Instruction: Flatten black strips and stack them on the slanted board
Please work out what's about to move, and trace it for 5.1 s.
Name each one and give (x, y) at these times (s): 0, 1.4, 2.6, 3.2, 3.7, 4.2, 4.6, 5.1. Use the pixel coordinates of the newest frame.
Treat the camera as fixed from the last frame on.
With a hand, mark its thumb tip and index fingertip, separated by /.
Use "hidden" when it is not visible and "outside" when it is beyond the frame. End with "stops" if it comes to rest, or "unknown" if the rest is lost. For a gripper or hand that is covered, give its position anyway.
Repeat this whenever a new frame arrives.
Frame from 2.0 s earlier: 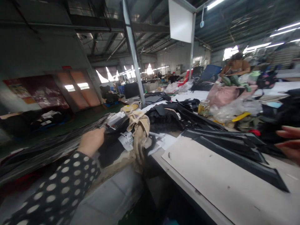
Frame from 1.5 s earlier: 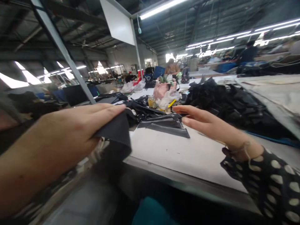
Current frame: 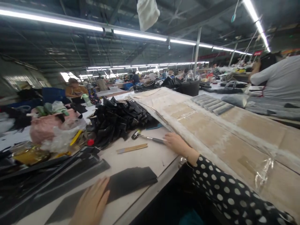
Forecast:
black strip: (117, 186) (111, 192) (99, 189) (94, 191) (106, 185) (106, 186) (103, 187) (106, 186)
left hand: (104, 194)/(108, 180) (103, 198)/(105, 185) (79, 210)/(78, 204) outside (75, 210)/(73, 202) (77, 210)/(72, 208) (79, 208)/(74, 206) (78, 209)/(74, 207)
right hand: (165, 141)/(163, 138) (179, 156)/(178, 146) (125, 175)/(123, 168) (131, 172)/(130, 171) (133, 165)/(142, 166) (135, 165)/(141, 166) (136, 164)/(142, 166) (137, 164)/(140, 159)

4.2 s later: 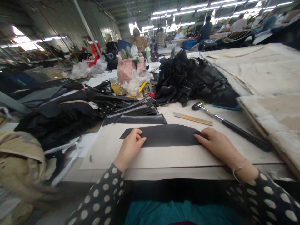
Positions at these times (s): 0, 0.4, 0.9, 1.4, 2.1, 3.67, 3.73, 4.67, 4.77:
black strip: (165, 136) (165, 135) (166, 134) (167, 135) (167, 137) (169, 137) (170, 137) (244, 123) (272, 116)
left hand: (144, 138)/(142, 135) (145, 137)/(142, 134) (145, 137)/(142, 134) (145, 138)/(142, 134) (143, 137)/(143, 132) (144, 138)/(141, 137) (144, 138)/(142, 136) (190, 123)/(184, 115) (210, 120)/(204, 110)
right hand: (196, 135)/(203, 141) (197, 135)/(205, 141) (198, 136)/(201, 132) (198, 136)/(200, 133) (198, 135)/(198, 136) (197, 137)/(197, 131) (196, 137)/(196, 131) (278, 119)/(268, 115) outside/(296, 107)

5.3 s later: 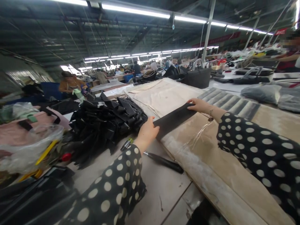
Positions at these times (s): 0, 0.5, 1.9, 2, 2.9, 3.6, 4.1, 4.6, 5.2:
left hand: (157, 128)/(154, 119) (159, 132)/(161, 133) outside outside outside outside outside outside outside
right hand: (188, 109)/(187, 105) (186, 112)/(186, 112) (107, 222)/(111, 220) (108, 221)/(109, 214) (108, 211)/(120, 207) (110, 210)/(123, 207) (114, 207)/(123, 198) (115, 209)/(108, 196) (113, 211)/(119, 202)

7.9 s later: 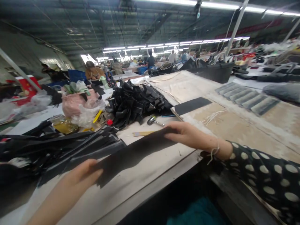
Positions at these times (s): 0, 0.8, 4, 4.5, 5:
black strip: (134, 153) (200, 105) (190, 116) stops
left hand: (103, 170)/(102, 166) (182, 111)/(178, 103) unknown
right hand: (167, 137)/(162, 135) (209, 102)/(208, 100) unknown

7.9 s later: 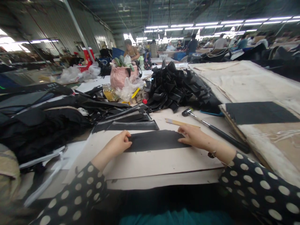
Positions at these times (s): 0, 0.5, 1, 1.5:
left hand: (131, 143)/(130, 140) (128, 146)/(129, 146) (129, 145)/(128, 140) (130, 145)/(129, 140)
right hand: (180, 140)/(180, 134) (180, 140)/(177, 139) (178, 139)/(178, 136) (178, 140)/(179, 136)

